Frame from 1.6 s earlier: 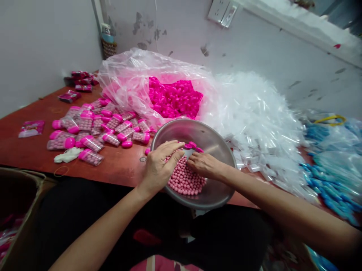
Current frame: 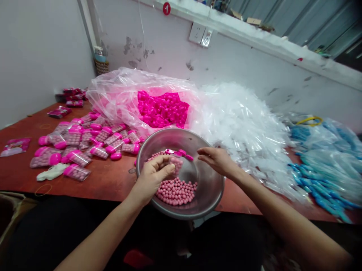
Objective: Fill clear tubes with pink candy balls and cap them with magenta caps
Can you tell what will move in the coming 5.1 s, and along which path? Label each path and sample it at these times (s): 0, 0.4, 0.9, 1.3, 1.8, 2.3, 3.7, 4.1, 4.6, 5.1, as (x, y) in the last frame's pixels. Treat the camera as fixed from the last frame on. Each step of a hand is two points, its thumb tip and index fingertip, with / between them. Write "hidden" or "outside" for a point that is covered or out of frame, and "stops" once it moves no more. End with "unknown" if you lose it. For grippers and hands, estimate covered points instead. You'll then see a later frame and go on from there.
clear plastic tube: (175, 165) (167, 160) (165, 160) (164, 164) (169, 170) (180, 187) (181, 178) (144, 144) hidden hidden
magenta flip cap: (187, 157) (180, 153) (183, 152) (172, 167) (172, 170) (182, 189) (190, 170) hidden hidden hidden
left hand: (177, 165)/(179, 160) (168, 159)/(170, 154) (166, 159)/(168, 154) (168, 161)/(171, 158) (171, 169)/(179, 163) (181, 184)/(189, 184) (176, 169)/(178, 160) (158, 140)/(155, 128) (174, 162)/(172, 152) (221, 176)/(217, 161)
right hand: (199, 156)/(196, 153) (182, 156)/(186, 154) (181, 151)/(178, 147) (179, 167)/(172, 154) (182, 171)/(172, 160) (204, 192)/(189, 178) (200, 166)/(178, 170) (245, 166)/(239, 161) (247, 178)/(241, 172) (260, 155)/(256, 146)

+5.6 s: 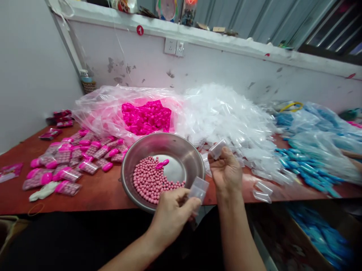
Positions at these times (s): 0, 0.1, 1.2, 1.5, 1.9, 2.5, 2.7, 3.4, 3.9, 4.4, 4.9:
clear plastic tube: (218, 149) (206, 152) (180, 163) (165, 168) (174, 177) (155, 181) (153, 175) (147, 166) (148, 170) (146, 164) (140, 158)
clear plastic tube: (198, 190) (181, 180) (162, 144) (152, 162) (153, 172) (153, 172) (153, 172) (153, 172) (153, 172) (153, 172) hidden
left hand: (195, 192)/(196, 198) (186, 186)/(187, 189) (164, 152)/(163, 143) (164, 164)/(164, 169) (146, 168)/(150, 163) (138, 173)/(142, 163) (151, 177)/(159, 171) (150, 169)/(154, 163) (153, 175)/(156, 171) (149, 166)/(153, 160) (142, 161)/(146, 155)
right hand: (218, 148)/(221, 147) (213, 150)/(216, 145) (187, 163)/(187, 160) (170, 173)/(168, 160) (182, 175)/(177, 175) (157, 190)/(153, 185) (155, 185)/(151, 176) (168, 187)/(168, 190) (166, 163)/(164, 161) (168, 163)/(167, 161) (158, 166)/(157, 165)

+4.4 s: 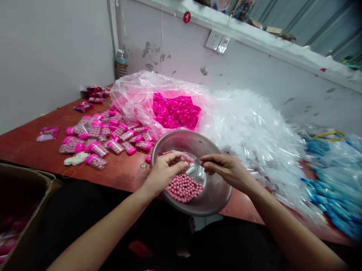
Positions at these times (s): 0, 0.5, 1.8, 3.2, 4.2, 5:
clear plastic tube: (186, 160) (178, 153) (183, 163) (183, 166) hidden hidden
magenta flip cap: hidden (184, 162) (191, 159) (193, 162) hidden hidden
clear plastic tube: (193, 171) hidden hidden hidden (189, 171) (180, 160)
left hand: (190, 164)/(192, 158) (181, 157)/(183, 151) (185, 163)/(192, 162) (182, 163)/(188, 157) (149, 121)/(142, 105) (170, 151)/(172, 144)
right hand: (204, 165)/(199, 162) (182, 163)/(180, 161) (193, 165)/(189, 156) (199, 157)/(190, 155) (190, 163)/(198, 169) (185, 165)/(181, 163)

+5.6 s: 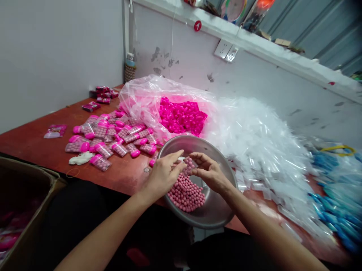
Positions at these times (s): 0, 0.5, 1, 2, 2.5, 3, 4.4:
clear plastic tube: (189, 166) (195, 167) (194, 163) (178, 147) (175, 149) (181, 150) (189, 162)
magenta flip cap: hidden hidden (196, 131) (180, 136) (187, 150) (198, 147) (195, 159)
left hand: (184, 163)/(185, 150) (195, 168)/(200, 163) (195, 163)/(197, 165) (176, 143)/(178, 143) (177, 144)/(179, 145) (180, 149)/(184, 145) (189, 160)/(195, 153)
right hand: (192, 171)/(191, 156) (202, 169)/(198, 159) (193, 126)/(190, 128) (179, 139)/(176, 137) (184, 151)/(190, 151) (198, 147)/(201, 137) (197, 155)/(184, 158)

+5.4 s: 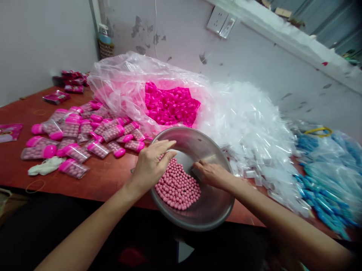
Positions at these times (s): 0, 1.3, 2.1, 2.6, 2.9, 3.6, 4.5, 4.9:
clear plastic tube: (195, 172) (180, 166) (176, 160) (174, 153) (171, 149) (170, 155) (185, 184) (184, 169)
magenta flip cap: hidden hidden hidden hidden (172, 112) (181, 154) (197, 184) (203, 165)
left hand: (175, 152)/(178, 143) (174, 156)/(178, 145) (173, 158)/(181, 153) (170, 150)/(176, 150) (166, 142)/(172, 140) (173, 146)/(173, 145) (190, 187)/(198, 178) (191, 164)/(194, 153)
right hand: (201, 178)/(197, 168) (183, 172)/(178, 160) (186, 159)/(187, 157) (167, 110)/(170, 112) (167, 110)/(170, 111) (184, 160)/(177, 151) (201, 190)/(192, 183) (230, 180)/(215, 163)

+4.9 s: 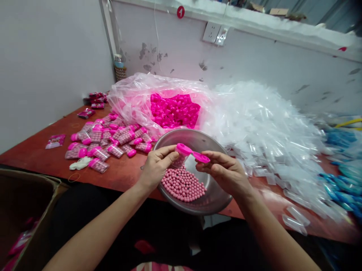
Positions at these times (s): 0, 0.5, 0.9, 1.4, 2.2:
clear plastic tube: (179, 159) (184, 173) (168, 154) hidden hidden
magenta flip cap: (192, 154) (191, 170) (174, 146) hidden hidden
steel bowl of pink candy balls: (193, 172) (193, 172) (193, 172) (195, 167) (197, 160)
left hand: (181, 152)/(185, 146) (185, 169)/(193, 162) (166, 144)/(169, 136) (146, 154)/(142, 140) (151, 174)/(147, 159)
right hand: (212, 163)/(203, 152) (194, 169)/(183, 170) (193, 153)/(178, 157) unknown

